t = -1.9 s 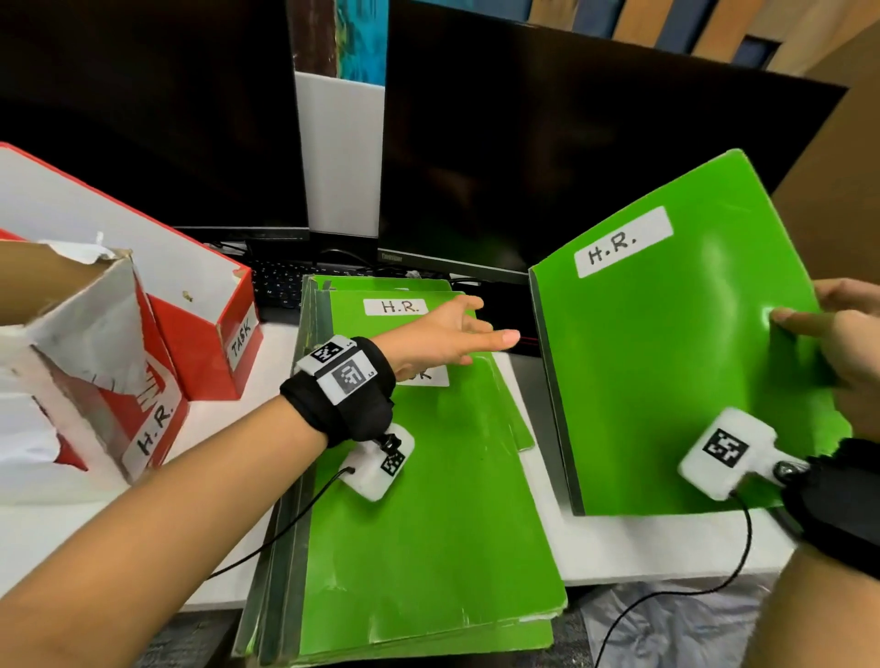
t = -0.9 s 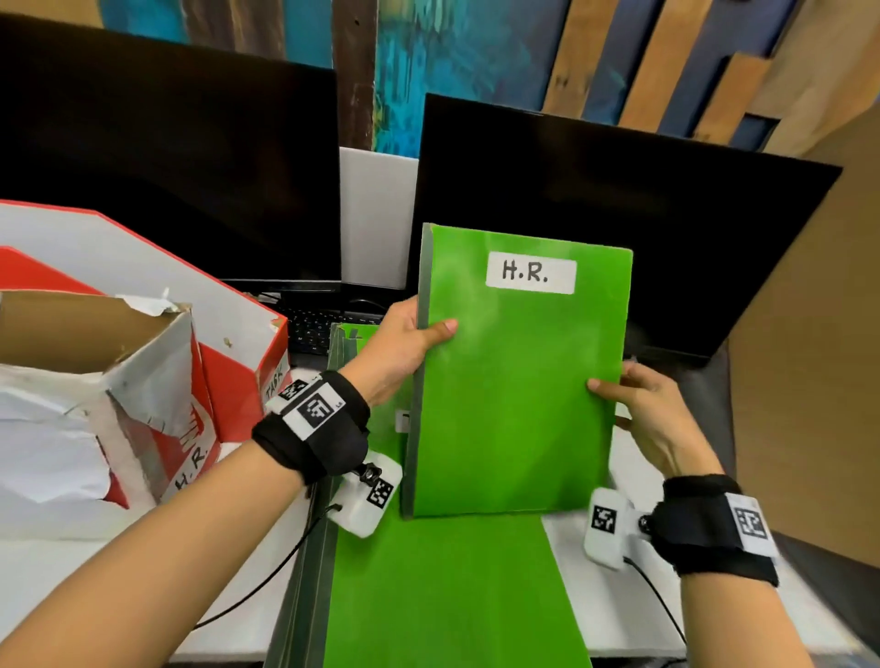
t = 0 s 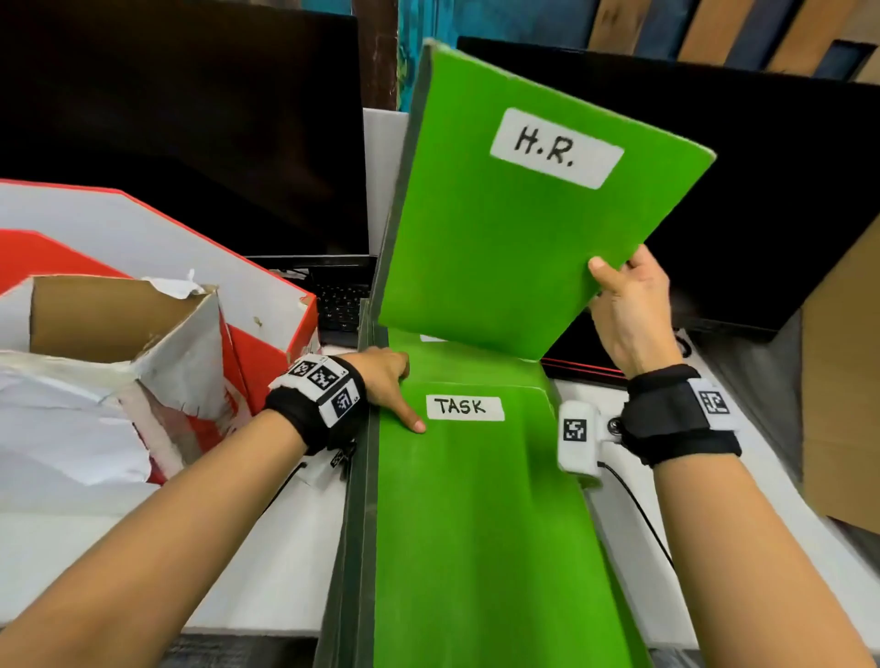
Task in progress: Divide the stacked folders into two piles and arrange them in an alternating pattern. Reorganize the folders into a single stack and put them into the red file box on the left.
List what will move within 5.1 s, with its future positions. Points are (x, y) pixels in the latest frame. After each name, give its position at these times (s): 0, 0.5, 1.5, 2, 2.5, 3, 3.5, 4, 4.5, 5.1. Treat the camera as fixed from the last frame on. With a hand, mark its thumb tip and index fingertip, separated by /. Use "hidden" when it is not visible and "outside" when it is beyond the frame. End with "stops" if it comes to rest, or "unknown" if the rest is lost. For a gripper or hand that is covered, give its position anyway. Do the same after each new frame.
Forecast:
green folder labeled H.R.: (520, 213) (467, 262) (455, 347) hidden hidden hidden hidden hidden hidden hidden
stack of green TASK folders: (484, 530) (504, 525) (498, 519) (475, 425) (516, 340) (536, 317) (504, 253) (428, 237) (414, 269) (412, 255)
left hand: (428, 428)/(401, 373) (441, 460)/(408, 422) (445, 415)/(414, 384) (421, 284)/(390, 262) (420, 228)/(402, 190) (447, 195)/(405, 130) (428, 164)/(426, 143) (345, 100)/(424, 155) (373, 136)/(417, 153) (364, 118)/(414, 156)
right hand: (587, 268)/(593, 235) (548, 276)/(540, 248) (532, 351)/(549, 353) (543, 357)/(535, 335) (586, 303)/(593, 266) (606, 254)/(679, 197) (580, 169)/(600, 122) (464, 167)/(455, 173) (525, 157)/(547, 215) (515, 147)/(532, 191)

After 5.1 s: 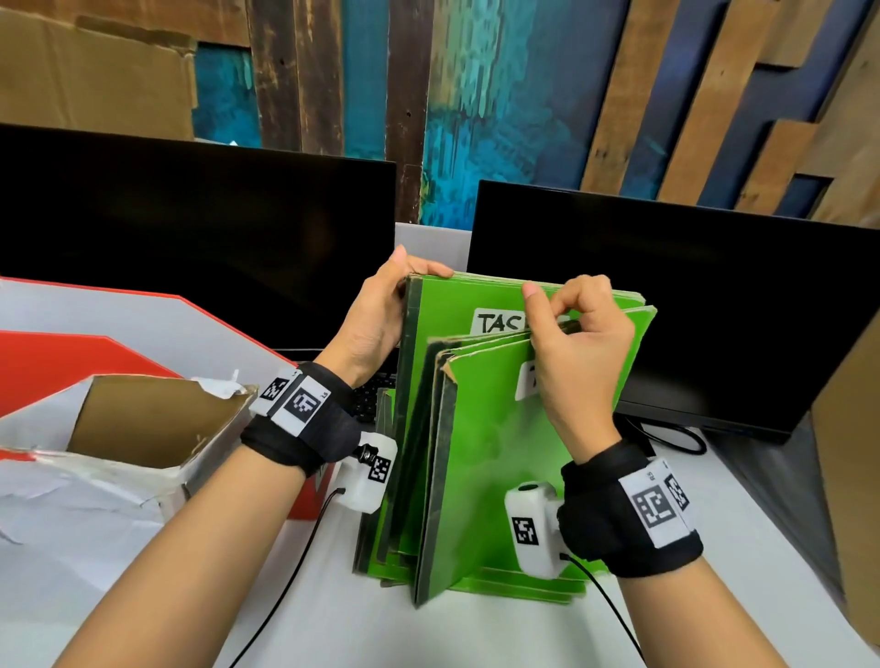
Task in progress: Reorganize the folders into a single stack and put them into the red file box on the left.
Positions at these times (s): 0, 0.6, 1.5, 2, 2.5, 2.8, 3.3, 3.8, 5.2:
stack of green TASK folders: (495, 434) (491, 438) (495, 440) (492, 439) (495, 437) (495, 437) (495, 442) (495, 438) (513, 402)
left hand: (406, 251)/(446, 280) (427, 272)/(447, 278) (410, 247)/(452, 280) (399, 245)/(444, 277) (431, 277)/(449, 271) (409, 252)/(445, 267) (414, 260)/(444, 290) (425, 276)/(445, 294) (434, 284)/(436, 274)
right hand: (537, 281)/(554, 320) (537, 291)/(526, 331) (534, 290)/(513, 331) (529, 294)/(531, 323) (535, 291)/(510, 304) (538, 292)/(532, 332) (546, 294)/(515, 300) (542, 293)/(516, 314) (607, 317)/(610, 331)

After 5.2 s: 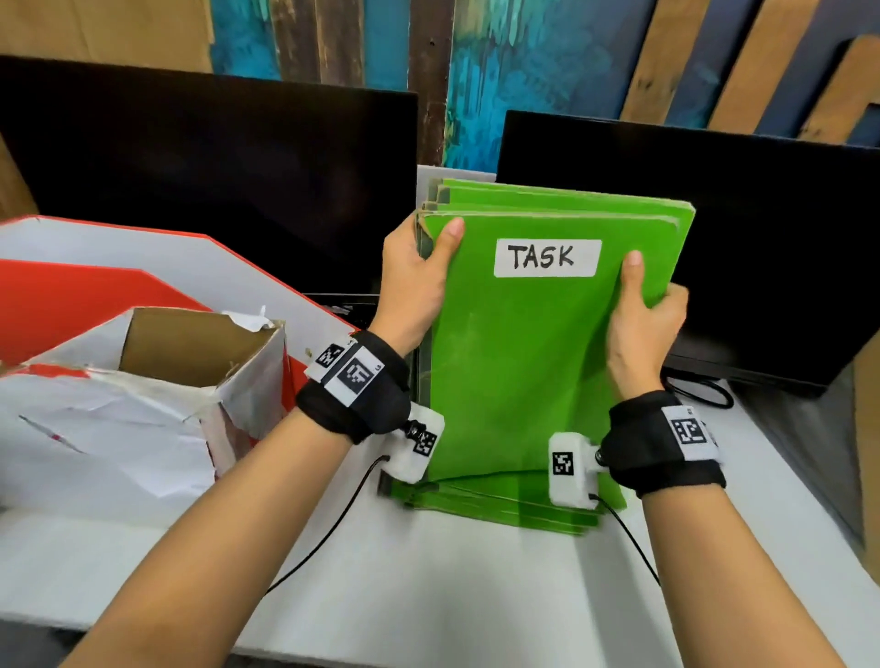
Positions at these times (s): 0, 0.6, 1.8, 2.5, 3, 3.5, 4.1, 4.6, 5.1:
stack of green TASK folders: (533, 342) (507, 333) (504, 230) (357, 149) (247, 276) (203, 267) (171, 258) stops
stack of green H.R. folders: (495, 499) (495, 499) (495, 499) (495, 499) (495, 499) (495, 499) (495, 499) (491, 419) (492, 455)
left hand: (456, 217)/(459, 208) (444, 254)/(424, 255) (328, 266)/(320, 238) (346, 378)/(350, 354) (355, 378)/(359, 375) (358, 385)/(360, 374) (347, 414)/(348, 378) (433, 402)/(391, 379) (435, 404)/(394, 410)
right hand: (637, 256)/(639, 272) (567, 298)/(587, 295) (565, 260)/(593, 236) (431, 206)/(450, 193) (323, 293)/(318, 285) (296, 293)/(300, 310) (351, 293)/(344, 295) (569, 400)/(591, 402) (533, 436)/(549, 436)

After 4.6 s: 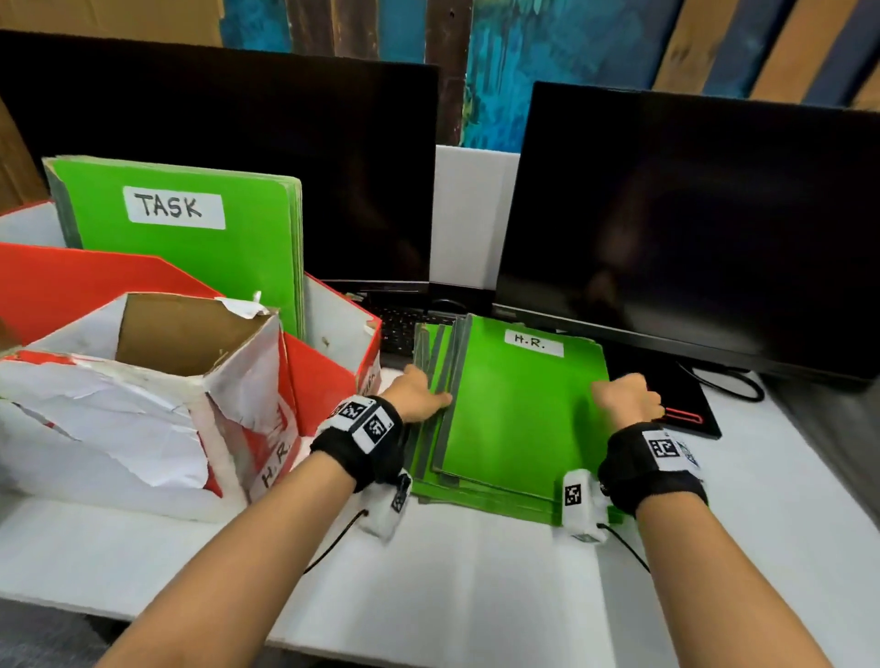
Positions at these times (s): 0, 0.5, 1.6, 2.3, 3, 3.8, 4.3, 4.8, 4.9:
stack of green H.R. folders: (516, 413) (512, 449) (590, 385) (600, 319) (522, 318) (525, 322) (537, 317) stops
left hand: (451, 393)/(407, 367) (452, 394)/(411, 399) (473, 244)/(454, 205) (445, 188)/(487, 207) (442, 193)/(480, 210) (443, 196)/(480, 211) (436, 183)/(477, 209) stops
right hand: (592, 392)/(615, 394) (554, 429)/(570, 429) (647, 289)/(670, 277) (532, 221)/(518, 214) (575, 216)/(562, 262) (579, 212)/(550, 221) (599, 209)/(581, 246) (589, 208)/(567, 237) (580, 212)/(573, 245)

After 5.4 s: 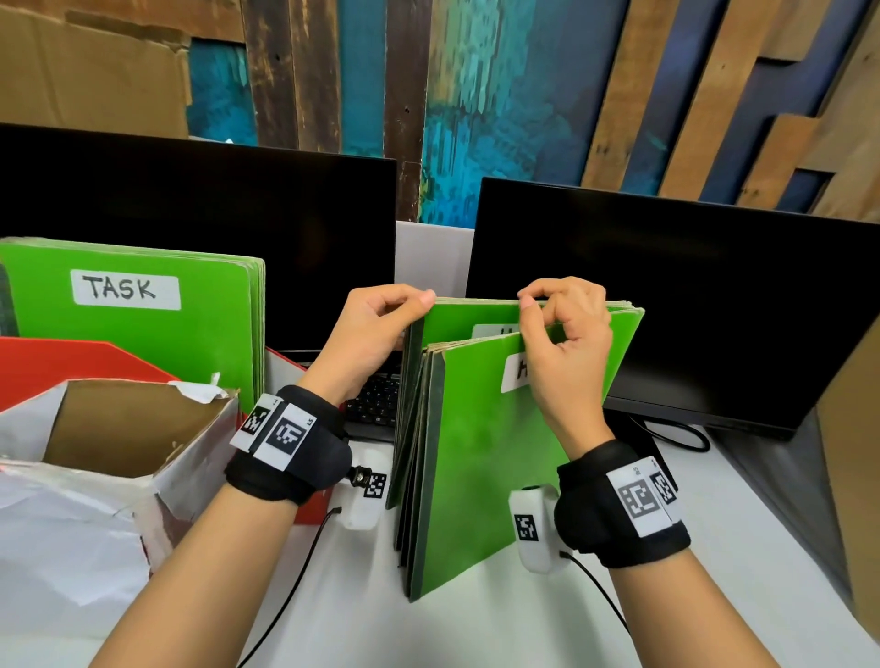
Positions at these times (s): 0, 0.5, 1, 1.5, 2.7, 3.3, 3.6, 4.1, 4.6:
stack of green H.R. folders: (495, 441) (496, 442) (498, 442) (498, 442) (502, 443) (484, 415) (487, 402) (479, 398) (476, 393)
left hand: (430, 294)/(440, 308) (419, 294)/(441, 302) (422, 291)/(433, 303) (411, 289)/(435, 294) (403, 290)/(426, 312) (436, 351)/(440, 332) (433, 327)/(417, 308) (370, 241)/(387, 230) (402, 331)/(386, 319)
right hand: (533, 303)/(540, 341) (533, 304)/(505, 302) (547, 305)/(538, 345) (543, 305)/(536, 340) (535, 303)/(539, 339) (566, 305)/(577, 306) (601, 336)/(579, 349) (598, 298)/(630, 274) (527, 382)/(547, 357)

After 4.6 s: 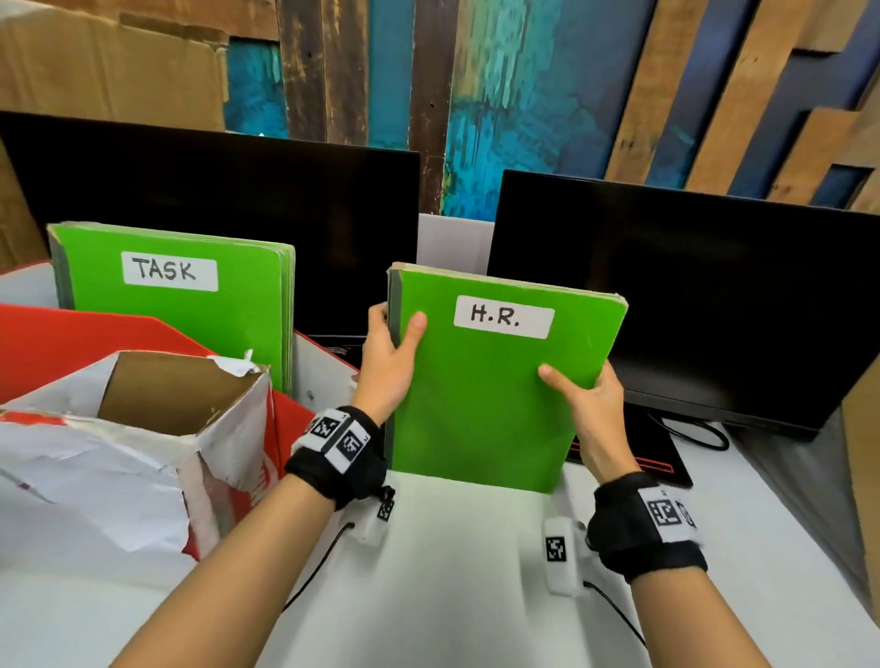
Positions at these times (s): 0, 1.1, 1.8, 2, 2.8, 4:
stack of green H.R. folders: (492, 379) (491, 163) (217, 270) (184, 342) (158, 336) (167, 341)
left hand: (422, 316)/(408, 305) (250, 384)/(253, 444) (184, 404)/(79, 370) (183, 404)/(83, 361) (140, 408)/(77, 368) (471, 462)/(459, 412)
right hand: (542, 369)/(563, 346) (536, 237)/(536, 250) (302, 318)/(301, 299) (274, 358)/(284, 367) (258, 386)/(286, 396) (495, 453)/(508, 431)

